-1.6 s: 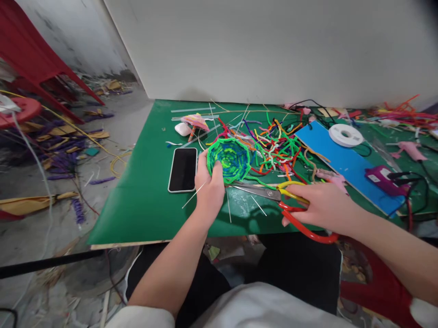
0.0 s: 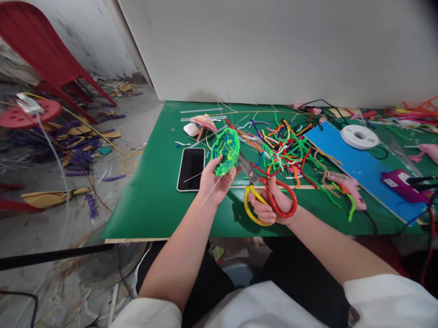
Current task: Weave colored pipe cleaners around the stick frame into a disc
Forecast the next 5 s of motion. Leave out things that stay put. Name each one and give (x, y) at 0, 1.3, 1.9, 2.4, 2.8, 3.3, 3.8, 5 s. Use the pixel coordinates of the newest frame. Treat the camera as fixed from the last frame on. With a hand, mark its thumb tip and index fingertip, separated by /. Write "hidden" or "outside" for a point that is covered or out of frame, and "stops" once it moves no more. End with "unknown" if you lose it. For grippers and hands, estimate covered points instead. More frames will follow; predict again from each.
green and blue woven pipe cleaner disc on stick frame: (226, 151) (227, 154) (218, 155) (222, 156) (224, 156) (228, 157) (229, 158) (218, 134)
scissors with red and yellow handles: (259, 187) (306, 216) (266, 225) (266, 224) (265, 224) (262, 223) (256, 212) (309, 185)
left hand: (223, 156)/(224, 167) (220, 157)/(217, 147) (207, 161)/(199, 150) (211, 161)/(204, 149) (213, 162)/(206, 149) (217, 162)/(211, 150) (220, 159)/(218, 149) (214, 139)/(213, 132)
right hand: (268, 175)/(254, 202) (306, 236)/(319, 225) (259, 239)/(267, 227) (258, 237)/(267, 228) (257, 237)/(265, 228) (252, 231)/(266, 233) (257, 218)/(262, 228) (307, 190)/(311, 184)

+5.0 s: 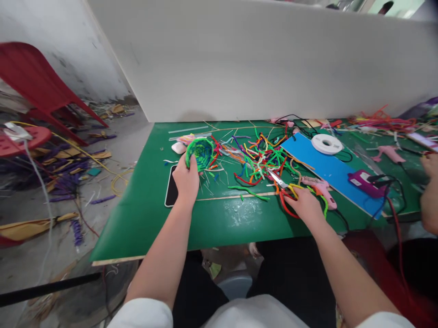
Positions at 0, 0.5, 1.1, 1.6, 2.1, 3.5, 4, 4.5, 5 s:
green and blue woven pipe cleaner disc on stick frame: (200, 153) (235, 171) (245, 169) (244, 171) (242, 172) stops
left hand: (196, 158)/(195, 151) (230, 167)/(232, 166) (230, 179)/(231, 184) (231, 180)/(230, 184) (233, 180)/(231, 185) (233, 178)/(228, 181) (233, 182)/(229, 189) stops
right hand: (285, 195)/(289, 189) (262, 182)/(262, 189) (248, 170)/(245, 173) (248, 172)/(246, 177) (247, 173)/(249, 182) (242, 173)/(244, 184) (242, 175)/(246, 186) stops

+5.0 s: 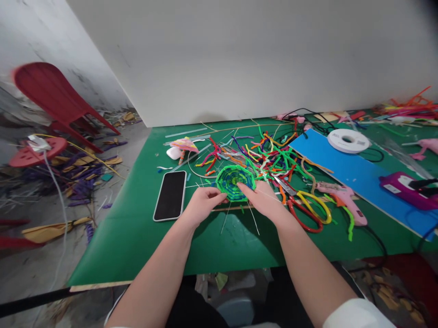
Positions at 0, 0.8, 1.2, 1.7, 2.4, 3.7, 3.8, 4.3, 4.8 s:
green and blue woven pipe cleaner disc on stick frame: (236, 182) (229, 180) (240, 183) (248, 184) (245, 185) (229, 211) (228, 211) (227, 212) (224, 213)
left hand: (228, 195)/(227, 203) (218, 189)/(212, 202) (226, 198)/(218, 209) (185, 187)/(176, 183) (208, 195)/(208, 183) (226, 207)/(231, 198) (225, 206)/(230, 199) (225, 206)/(230, 199) (225, 203)/(225, 206)
right hand: (239, 184)/(245, 198) (276, 190)/(271, 168) (256, 181)/(253, 176) (264, 177)/(261, 174) (260, 178)/(257, 177) (244, 199)/(264, 204) (244, 199)/(262, 205) (240, 199)/(256, 205) (237, 200)/(253, 206)

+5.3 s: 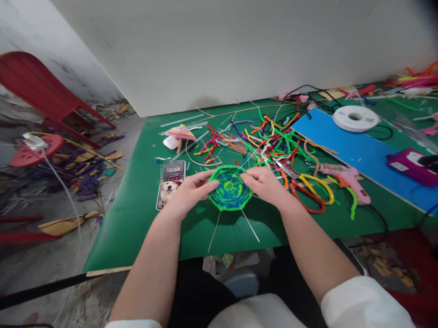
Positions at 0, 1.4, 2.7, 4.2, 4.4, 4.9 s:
green and blue woven pipe cleaner disc on stick frame: (230, 188) (267, 150) (268, 151) (264, 154) stops
left hand: (219, 182)/(222, 173) (193, 173)/(196, 172) (255, 258)/(243, 221) (258, 247)/(236, 209) (271, 267)/(249, 221) (260, 239)/(236, 204)
right hand: (242, 176)/(259, 184) (283, 151)/(284, 165) (286, 150)/(290, 165) (281, 152)/(286, 168) stops

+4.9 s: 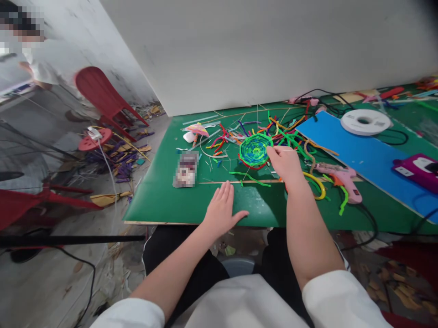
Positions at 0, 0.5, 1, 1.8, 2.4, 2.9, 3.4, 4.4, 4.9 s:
green and blue woven pipe cleaner disc on stick frame: (256, 149) (253, 152) (253, 154) (247, 148) (236, 163) (235, 174) (232, 188) (233, 195) (231, 187)
left hand: (249, 216)/(233, 188) (250, 220)/(242, 190) (231, 239)/(237, 221) unknown
right hand: (270, 148)/(275, 162) (266, 150)/(273, 163) (265, 150)/(272, 163) (263, 146)/(272, 162) (249, 156)/(265, 167) (242, 165)/(259, 170) (237, 177)/(250, 182) (233, 178)/(249, 180) (233, 173)/(248, 176)

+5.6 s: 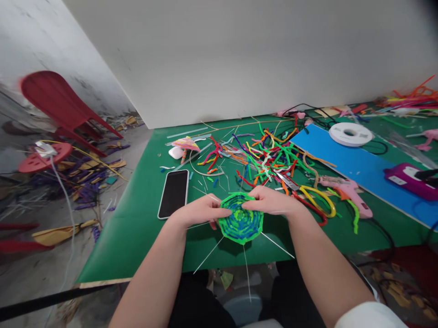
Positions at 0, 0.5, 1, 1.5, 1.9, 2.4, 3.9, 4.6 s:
green and blue woven pipe cleaner disc on stick frame: (241, 217) (225, 185) (224, 184) (228, 192) (230, 187) (231, 169) (220, 179) (169, 171)
left hand: (234, 213)/(228, 224) (221, 186)/(220, 195) (210, 189)/(215, 164) (215, 196)/(222, 177) (211, 189)/(209, 163) (207, 180)/(199, 156) (202, 171)/(219, 168) (147, 164)/(163, 161)
right hand: (243, 208)/(257, 212) (266, 161)/(263, 173) (242, 186)/(244, 181) (240, 197)/(234, 218) (239, 198)/(240, 220) (233, 192)/(235, 211) (230, 196)/(220, 190) (258, 197)/(260, 201)

